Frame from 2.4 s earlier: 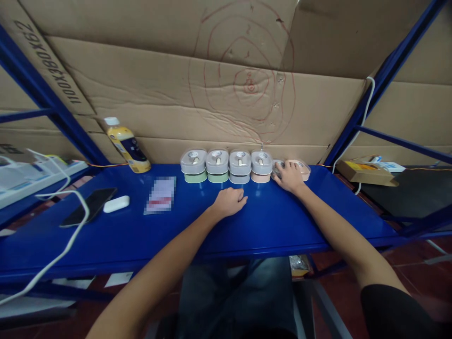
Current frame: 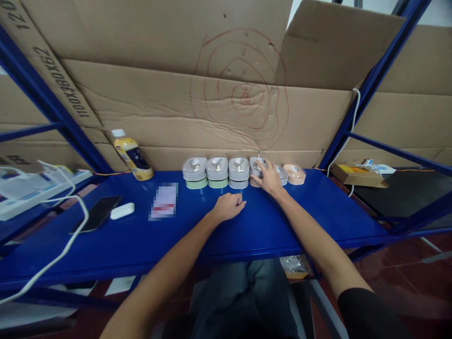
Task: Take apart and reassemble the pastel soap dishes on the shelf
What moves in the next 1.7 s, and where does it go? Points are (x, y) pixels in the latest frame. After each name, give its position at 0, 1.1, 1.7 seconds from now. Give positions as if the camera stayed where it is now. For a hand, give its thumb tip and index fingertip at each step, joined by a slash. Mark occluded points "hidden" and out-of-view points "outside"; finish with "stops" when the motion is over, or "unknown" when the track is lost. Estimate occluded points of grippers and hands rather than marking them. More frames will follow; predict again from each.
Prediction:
gray soap dish with clear lid: (259, 167) (237, 205) (236, 204)
left hand: (244, 202)/(239, 206) (238, 223)/(233, 190) (235, 214)/(236, 203)
right hand: (253, 175)/(256, 162) (239, 225)/(233, 192) (256, 194)/(255, 191)

